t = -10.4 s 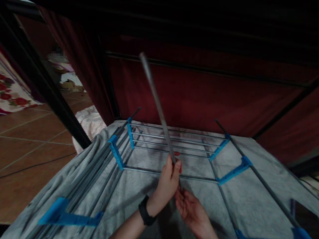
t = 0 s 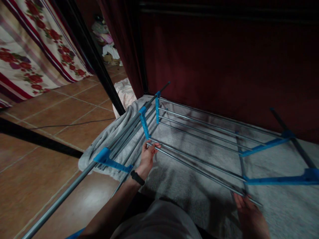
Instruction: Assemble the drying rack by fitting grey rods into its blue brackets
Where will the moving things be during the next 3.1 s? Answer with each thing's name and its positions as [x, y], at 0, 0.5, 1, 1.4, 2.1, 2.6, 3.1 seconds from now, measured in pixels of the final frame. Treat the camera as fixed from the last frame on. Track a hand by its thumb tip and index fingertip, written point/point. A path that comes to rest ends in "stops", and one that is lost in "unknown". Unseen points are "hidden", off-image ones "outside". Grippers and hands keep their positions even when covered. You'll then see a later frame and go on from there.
grey metal rod: [193, 168] [193, 168] [187, 165] [187, 161] [170, 129] [217, 142] [182, 159]
left hand: [156, 144]/[150, 142] [159, 147]/[158, 147] [166, 152]/[165, 152] [178, 153]/[174, 154] [197, 153]/[195, 147] [185, 151]/[188, 147] [174, 159]/[180, 157]

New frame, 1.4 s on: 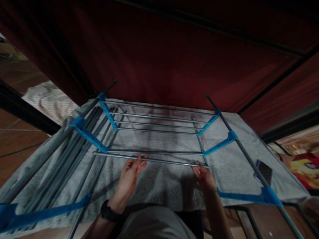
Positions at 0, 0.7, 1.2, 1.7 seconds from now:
grey metal rod: [156, 161] [127, 136] [173, 134] [150, 161]
left hand: [142, 157]/[139, 159] [156, 152]/[155, 146] [146, 154]/[149, 148] [142, 164]/[149, 159]
right hand: [200, 165]/[200, 164] [172, 170]/[170, 170] [187, 169]/[188, 165] [190, 167]/[191, 164]

